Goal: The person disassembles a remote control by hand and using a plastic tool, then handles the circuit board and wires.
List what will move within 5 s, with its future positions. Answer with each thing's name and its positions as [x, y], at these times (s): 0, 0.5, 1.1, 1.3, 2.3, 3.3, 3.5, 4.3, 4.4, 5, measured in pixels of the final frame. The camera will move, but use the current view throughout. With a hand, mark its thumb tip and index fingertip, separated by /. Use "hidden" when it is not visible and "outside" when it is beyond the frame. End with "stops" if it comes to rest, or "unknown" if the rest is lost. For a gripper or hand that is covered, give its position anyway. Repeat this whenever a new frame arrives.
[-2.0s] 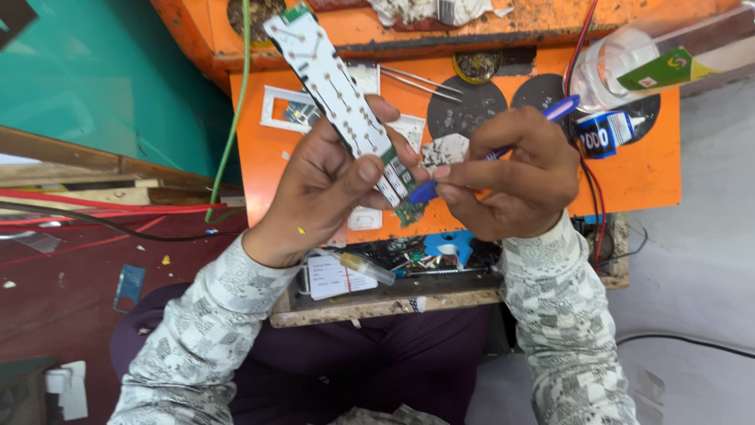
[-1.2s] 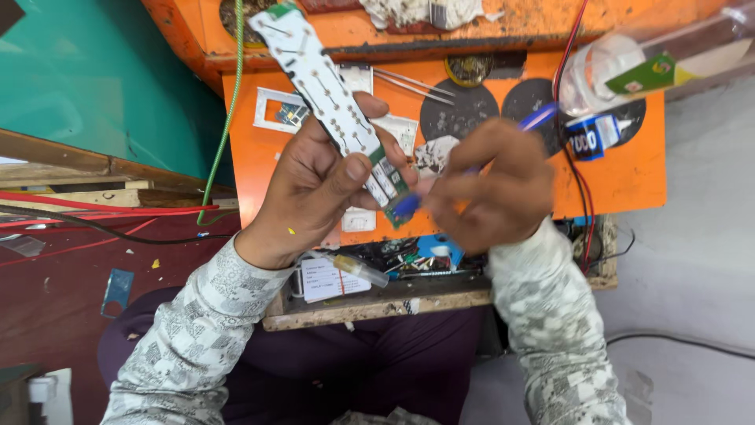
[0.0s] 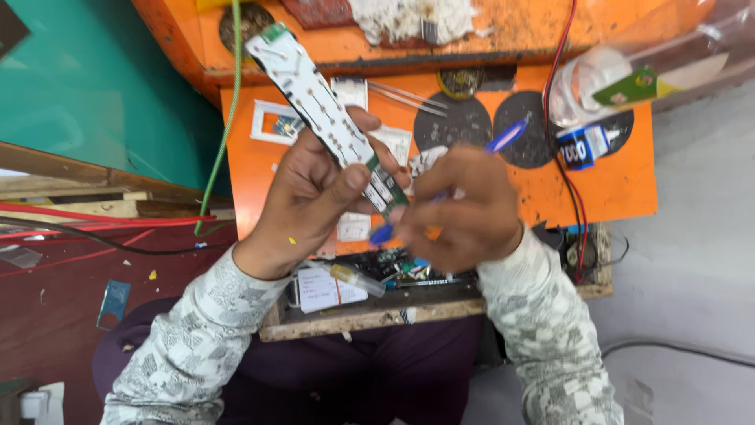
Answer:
green circuit board with display: [327, 123] [311, 154] [306, 139] [313, 138] [314, 147] [295, 148] [284, 152] [287, 152] [300, 145] [339, 147]
blue and pink toothbrush: [451, 181] [461, 164] [506, 155] [439, 177] [492, 149] [428, 181] [492, 155] [499, 137] [478, 148] [473, 153]
left hand: [361, 172]/[371, 125] [345, 143]/[344, 137] [353, 168]/[356, 116] [359, 178]/[366, 138] [361, 185]/[362, 159] [329, 174]/[332, 161] [319, 178]/[322, 164] [333, 172]/[336, 167] [340, 163]/[347, 155] [361, 170]/[385, 153]
right hand: [392, 220]/[403, 212] [385, 227]/[415, 170] [444, 170]/[465, 137] [392, 219]/[419, 198] [420, 176]/[449, 170] [386, 238]/[401, 211] [424, 165]/[453, 150] [434, 130]/[446, 127] [421, 151]/[427, 141] [417, 163]/[423, 151]

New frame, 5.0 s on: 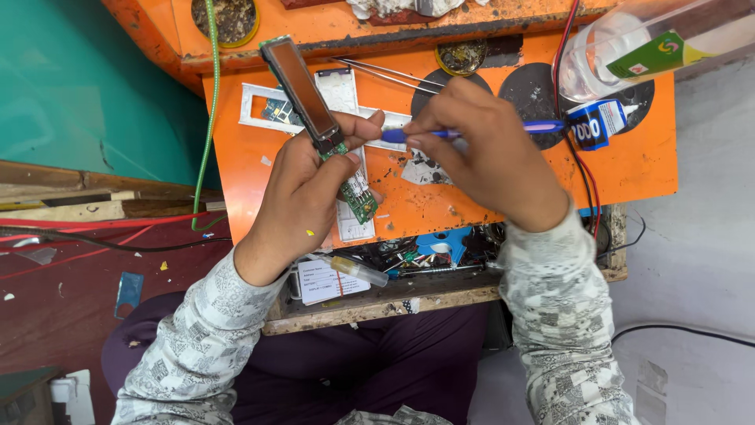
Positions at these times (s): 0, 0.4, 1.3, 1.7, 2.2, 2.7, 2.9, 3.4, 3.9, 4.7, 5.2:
green circuit board with display: [323, 130] [324, 132] [325, 133] [327, 137] [330, 139] [336, 140] [336, 140] [305, 135] [283, 151] [274, 152] [265, 149]
blue and pink toothbrush: [474, 131] [477, 126] [486, 126] [482, 131] [487, 139] [497, 142] [509, 144] [507, 108] [482, 141] stops
stained white tissue scrap: [427, 166] [427, 166] [427, 166] [427, 166] [427, 166] [427, 166] [434, 172] [452, 151] stops
left hand: [349, 156]/[376, 135] [349, 158]/[373, 136] [349, 158]/[376, 137] [349, 168]/[368, 140] [349, 176]/[365, 148] [352, 173]/[370, 146] [352, 174]/[370, 147] [338, 164]/[368, 134] [327, 183]/[363, 153] [330, 177]/[353, 142] [323, 170]/[344, 130]
right hand: [412, 145]/[419, 131] [420, 134]/[427, 123] [420, 134]/[425, 125] [414, 140]/[420, 133] [417, 147]/[426, 135] [418, 142]/[424, 133] [436, 143]/[441, 134] [473, 87]/[467, 70] [421, 105]/[417, 100] [394, 201]/[394, 184] [379, 224]/[369, 199]

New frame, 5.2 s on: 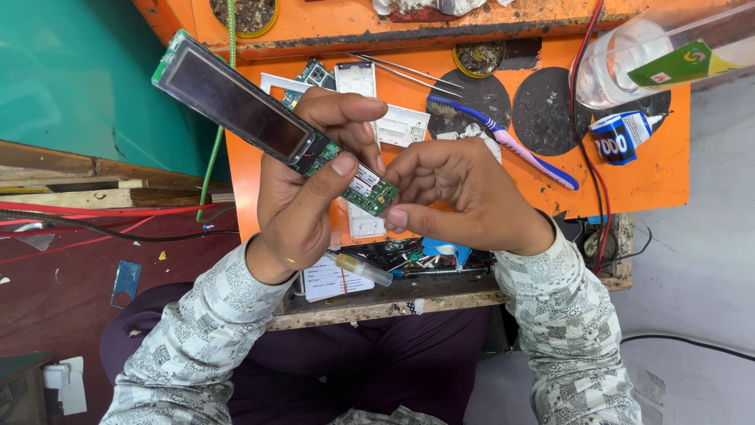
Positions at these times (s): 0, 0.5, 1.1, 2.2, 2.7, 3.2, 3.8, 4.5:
green circuit board with display: [289, 136] [302, 144] [296, 144] [345, 78] [421, 160] [461, 146] [527, 123] [508, 113]
braided charging cable with white plug: hidden hidden hidden hidden hidden hidden outside [344, 404]
left hand: [349, 158]/[371, 120] [360, 171]/[383, 132] [353, 174]/[381, 135] [403, 170]/[390, 136] [386, 173]/[392, 170] [349, 419]/[375, 396] outside [379, 245]/[374, 222]
right hand: [398, 217]/[389, 192] [390, 214]/[395, 209] [392, 242]/[398, 217] [413, 170]/[432, 164] [398, 178]/[401, 165] unknown

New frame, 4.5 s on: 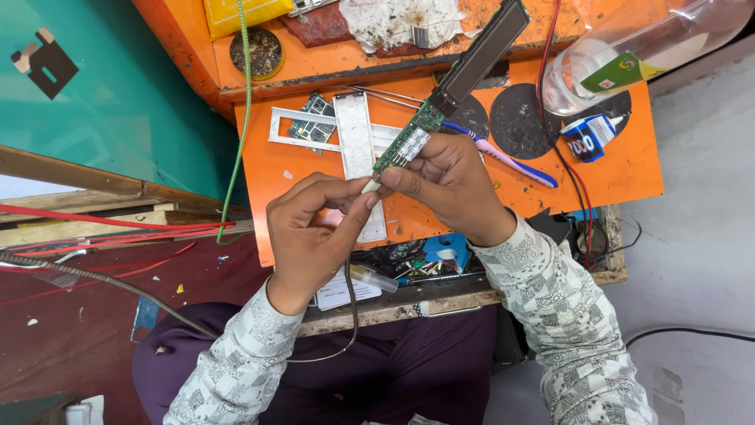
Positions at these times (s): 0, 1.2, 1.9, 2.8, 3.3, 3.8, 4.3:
right hand: [392, 176]/[381, 170] [400, 170]/[384, 176] [432, 162]/[389, 178] [393, 183]/[385, 182] [411, 165]/[393, 143] stops

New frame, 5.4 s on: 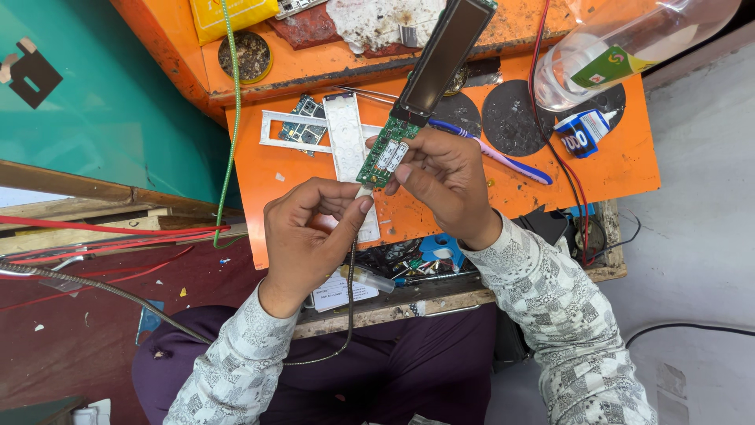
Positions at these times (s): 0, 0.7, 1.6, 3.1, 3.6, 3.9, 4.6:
green circuit board with display: [420, 97] [409, 98] [409, 105] [320, 133] [316, 156] [307, 157] [298, 133]
braided charging cable with white plug: [350, 307] [357, 310] [356, 308] [356, 345] [327, 382] [319, 385] [317, 366]
red and black power leads: [579, 191] [579, 191] [579, 191] [579, 191] [578, 215] [591, 240] [403, 166]
left hand: [366, 202]/[358, 192] [373, 207]/[365, 197] [374, 206]/[364, 200] [331, 208]/[324, 193] [323, 226]/[307, 185] [317, 230]/[301, 193] [309, 209]/[298, 173]
right hand: [401, 169]/[381, 145] [387, 175]/[373, 147] [387, 182]/[373, 153] [376, 238]/[376, 200] [583, 300]/[565, 289] [594, 364]/[587, 333] [399, 190]/[389, 182]

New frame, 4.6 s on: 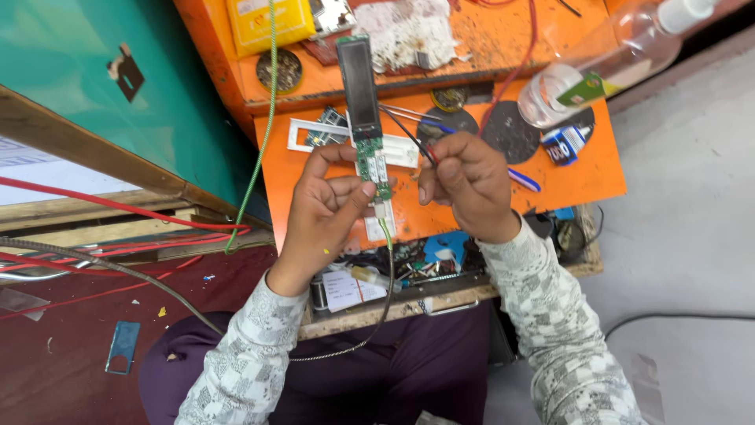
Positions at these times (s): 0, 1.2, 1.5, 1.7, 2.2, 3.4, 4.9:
green circuit board with display: [365, 122] [385, 109] [395, 108] [398, 107] [404, 108] [415, 118] [415, 120]
braided charging cable with white plug: [380, 321] [388, 295] [388, 288] [392, 281] [392, 281] [397, 286] [399, 286]
red and black power leads: [454, 148] [465, 176] [454, 149] [458, 156] [452, 160] [459, 151] [463, 149]
left hand: [371, 185]/[359, 157] [386, 187]/[371, 141] [390, 185]/[375, 139] [392, 184]/[378, 137] [395, 185]/[383, 140] [401, 193]/[391, 148] [399, 193]/[390, 149]
right hand: [452, 166]/[437, 163] [442, 179]/[453, 182] [444, 159]/[448, 158] [431, 168]/[433, 160] [415, 180]/[419, 178] [412, 187]/[418, 189] [410, 189]/[415, 191]

